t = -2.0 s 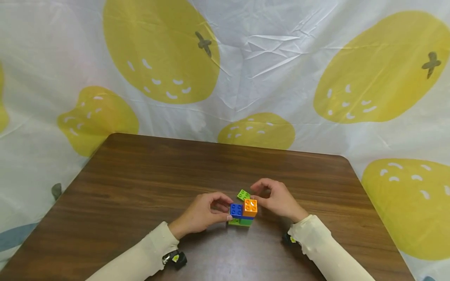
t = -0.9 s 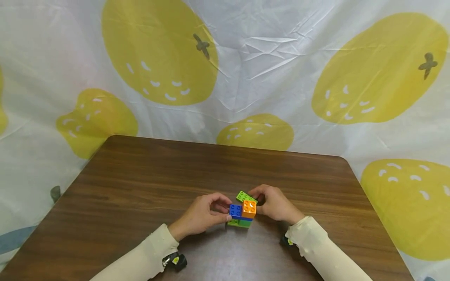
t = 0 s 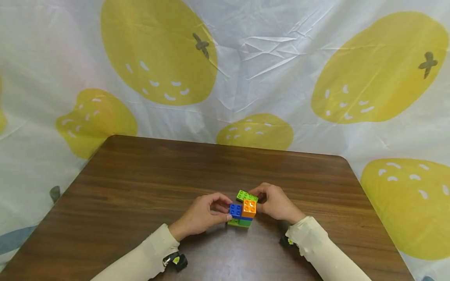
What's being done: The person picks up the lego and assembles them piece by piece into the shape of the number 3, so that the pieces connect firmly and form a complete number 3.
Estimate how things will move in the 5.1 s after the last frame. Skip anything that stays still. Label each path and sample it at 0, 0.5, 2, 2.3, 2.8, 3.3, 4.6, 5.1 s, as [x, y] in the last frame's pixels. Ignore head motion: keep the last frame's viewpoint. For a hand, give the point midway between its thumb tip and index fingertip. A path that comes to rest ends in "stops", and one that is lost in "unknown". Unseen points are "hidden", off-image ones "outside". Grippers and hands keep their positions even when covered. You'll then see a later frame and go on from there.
lime green lego plate: [247, 197] [247, 196] [256, 195] [257, 194] [257, 194] [253, 195] [244, 202] [245, 203]
right hand: [252, 198] [252, 197] [259, 195] [260, 194] [260, 194] [259, 195] [250, 201] [251, 202]

